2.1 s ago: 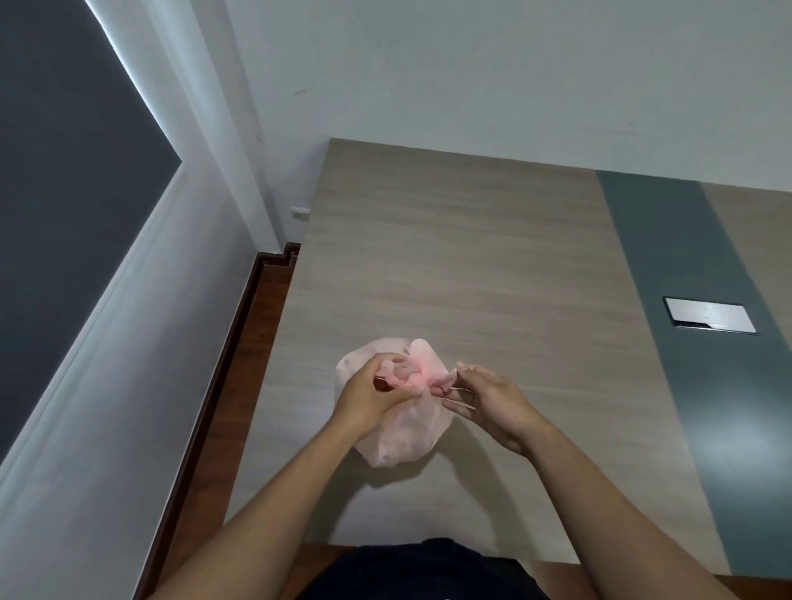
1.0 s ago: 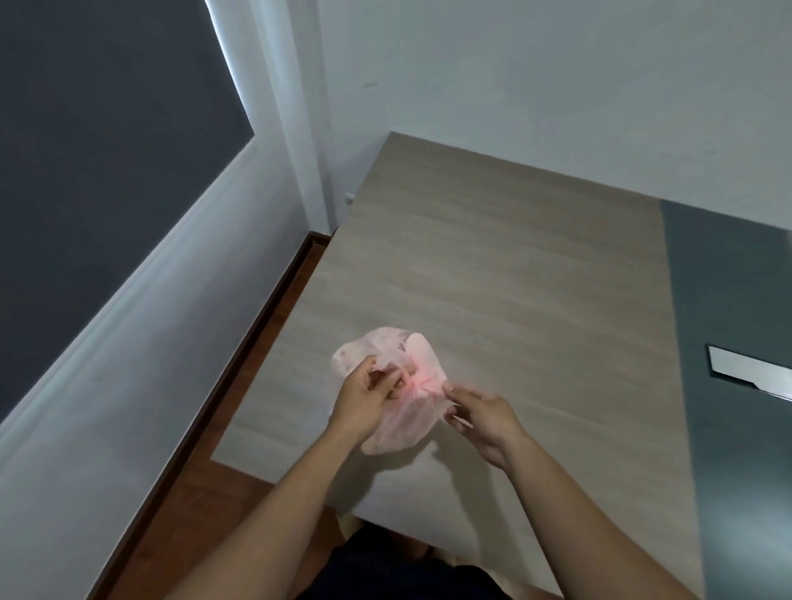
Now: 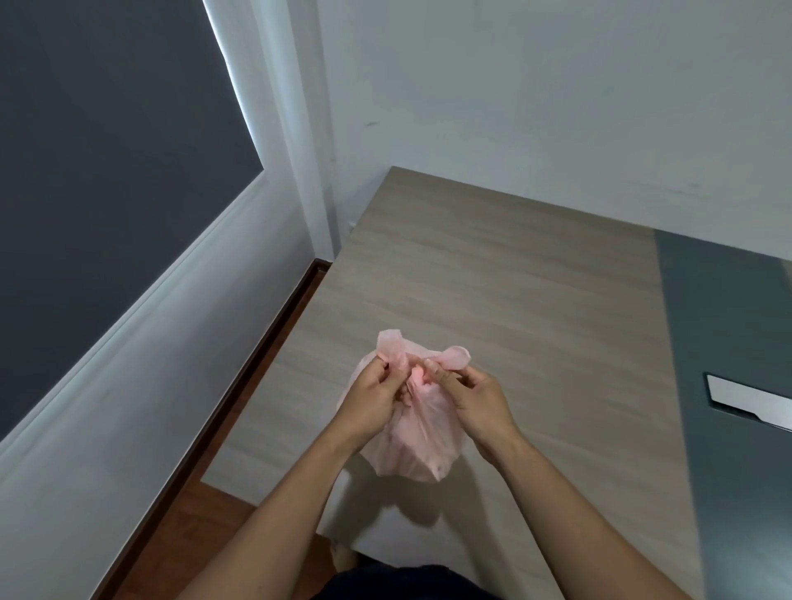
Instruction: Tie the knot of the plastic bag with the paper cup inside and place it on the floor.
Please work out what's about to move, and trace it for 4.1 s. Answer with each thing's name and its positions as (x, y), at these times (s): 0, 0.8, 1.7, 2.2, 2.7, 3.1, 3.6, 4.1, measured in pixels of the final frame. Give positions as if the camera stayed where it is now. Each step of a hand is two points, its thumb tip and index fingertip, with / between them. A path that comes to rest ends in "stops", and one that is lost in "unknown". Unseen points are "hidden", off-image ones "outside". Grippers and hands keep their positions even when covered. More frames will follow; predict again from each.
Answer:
pink plastic bag: (412, 414) (385, 407) (369, 408) (353, 412) (351, 417) (349, 404) (355, 417) (349, 422)
left hand: (403, 358)/(421, 363) (384, 344)/(384, 349) (372, 355)/(370, 364) (375, 360)/(364, 362) (367, 354)/(352, 360) (357, 352)/(355, 364) (343, 374)/(336, 390) (358, 413)/(362, 405)
right hand: (430, 363)/(424, 363) (417, 341)/(414, 376) (390, 343)/(388, 363) (383, 364)/(381, 374) (369, 389)/(376, 374) (357, 366)/(361, 364) (391, 395)/(393, 403) (379, 411)/(376, 412)

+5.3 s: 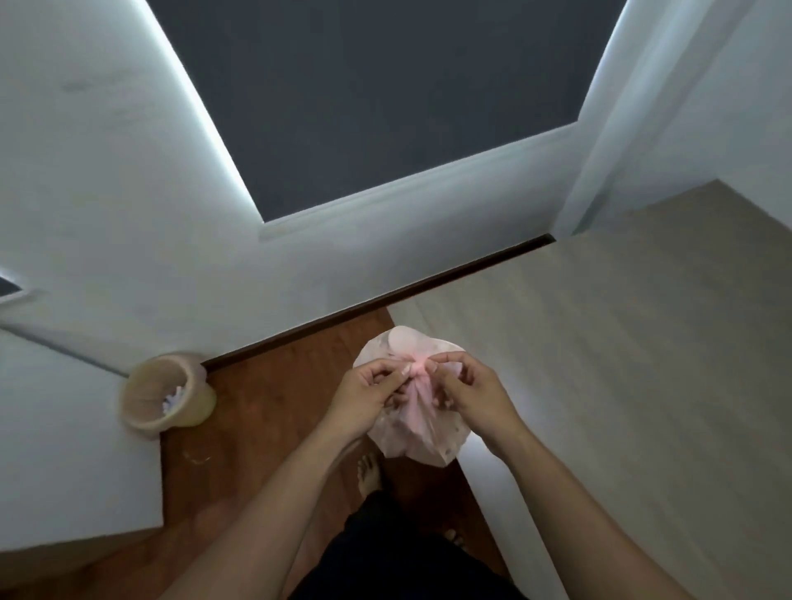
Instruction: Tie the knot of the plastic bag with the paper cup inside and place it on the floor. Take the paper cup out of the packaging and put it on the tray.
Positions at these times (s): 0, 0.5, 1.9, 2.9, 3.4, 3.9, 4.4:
pink plastic bag: (415, 398) (315, 403) (175, 404) (239, 399) (233, 376) stops
left hand: (406, 373)/(415, 370) (255, 391)/(261, 383) (77, 378)/(78, 369) (190, 384)/(198, 379) (198, 370)/(203, 366) (146, 377)/(153, 368) (42, 379)/(49, 369)
right hand: (433, 365)/(429, 365) (273, 374)/(271, 376) (96, 357)/(93, 362) (190, 370)/(195, 372) (197, 367)/(192, 365) (154, 351)/(151, 353) (57, 344)/(50, 352)

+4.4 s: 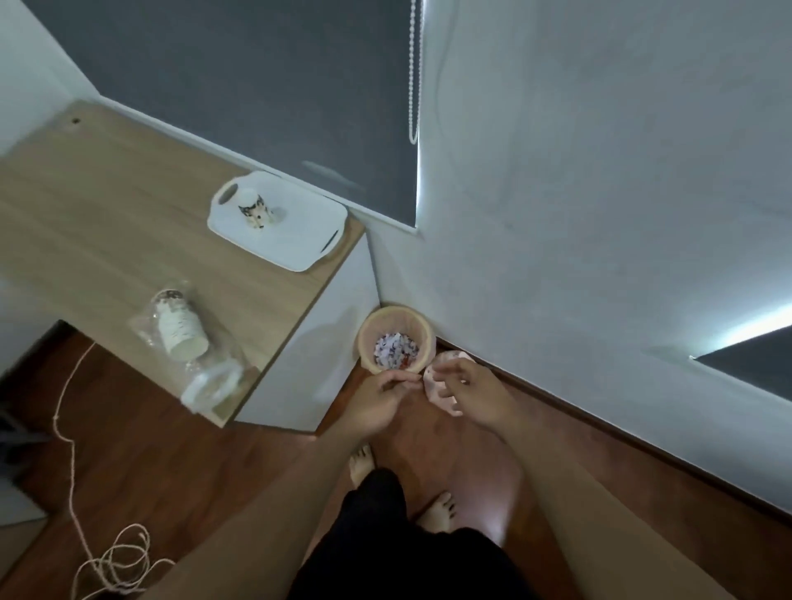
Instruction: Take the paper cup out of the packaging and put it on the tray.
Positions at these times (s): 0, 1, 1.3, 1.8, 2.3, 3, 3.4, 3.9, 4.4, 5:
clear plastic cup packaging: (192, 350) (192, 350) (192, 350) (196, 332) (199, 326) (160, 304) (151, 280) (151, 253) (160, 252) (161, 228)
stack of patterned paper cups: (186, 339) (186, 339) (186, 339) (183, 324) (185, 323) (173, 294) (160, 266) (177, 251) (168, 244) (216, 219)
stack of patterned paper cups: (173, 309) (173, 309) (173, 309) (155, 305) (148, 298) (156, 296) (154, 270) (141, 242) (148, 240) (135, 250)
left hand: (407, 386)/(419, 385) (118, 366)/(131, 356) (111, 358)/(127, 345) (119, 339)/(155, 301) (149, 313)/(179, 287) (117, 300)/(161, 268) (115, 274)/(157, 245) (103, 243)/(131, 231) (104, 242)/(145, 223) (124, 220)/(137, 219)
right hand: (447, 375)/(435, 372) (228, 373)/(212, 380) (209, 391)/(198, 391) (218, 349)/(216, 350) (205, 332)/(209, 327) (140, 291)/(148, 284) (134, 274)/(111, 271) (173, 272)/(146, 265) (166, 253)/(143, 242) (189, 213)/(203, 227)

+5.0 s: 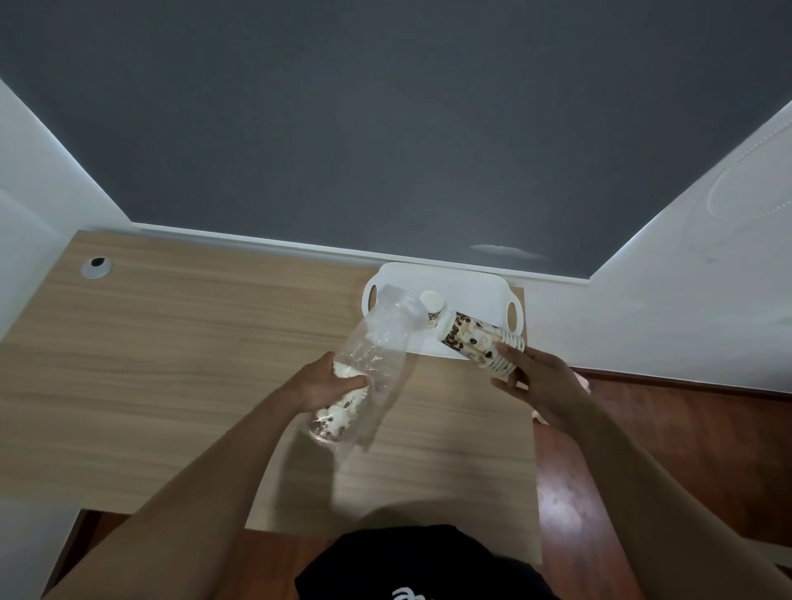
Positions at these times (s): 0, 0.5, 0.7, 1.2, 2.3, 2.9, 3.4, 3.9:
clear plastic cup packaging: (368, 367) (396, 338) (395, 329) (386, 308) (404, 339) (413, 395) (409, 407) (403, 395)
stack of patterned paper cups: (480, 343) (426, 360) (431, 352) (449, 304) (428, 303) stops
stack of patterned paper cups: (338, 405) (378, 387) (386, 368) (377, 347) (371, 359) (395, 391) (394, 408) (396, 389)
left hand: (372, 380)/(352, 370) (403, 345)/(402, 355) (408, 325)/(406, 334) (398, 310)/(390, 329) (386, 373)/(372, 345) (414, 393)/(412, 377) (426, 435)/(428, 391) (407, 403)/(394, 384)
right hand: (500, 351)/(492, 359) (447, 353)/(449, 341) (432, 380)/(431, 328) (426, 323)/(444, 286) (466, 291)/(459, 290) (435, 384)/(441, 326) (466, 392)/(451, 386) (424, 385)/(436, 377)

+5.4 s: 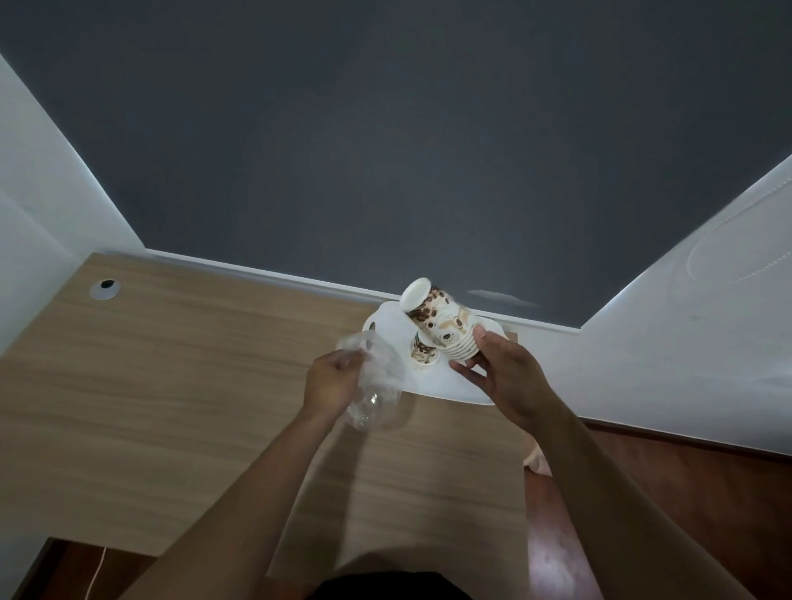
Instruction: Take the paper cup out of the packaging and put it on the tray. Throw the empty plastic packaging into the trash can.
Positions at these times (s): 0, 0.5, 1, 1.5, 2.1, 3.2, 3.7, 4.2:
clear plastic cup packaging: (374, 379) (388, 332) (380, 340) (379, 339) (440, 340) (598, 413) (572, 423) (561, 402)
stack of patterned paper cups: (444, 320) (415, 351) (448, 323) (432, 330) (440, 337) stops
left hand: (362, 355)/(368, 369) (390, 334)/(395, 349) (380, 333)/(388, 331) (376, 333)/(383, 334) (438, 342)/(447, 317) (601, 402)/(585, 376) (569, 423)/(550, 404) (555, 417)/(539, 404)
right hand: (477, 333)/(458, 341) (411, 378)/(423, 330) (420, 332)/(442, 321) (428, 330)/(450, 316) (466, 329)/(461, 336) (619, 423)/(609, 416) (596, 424)/(582, 431) (588, 419)/(580, 426)

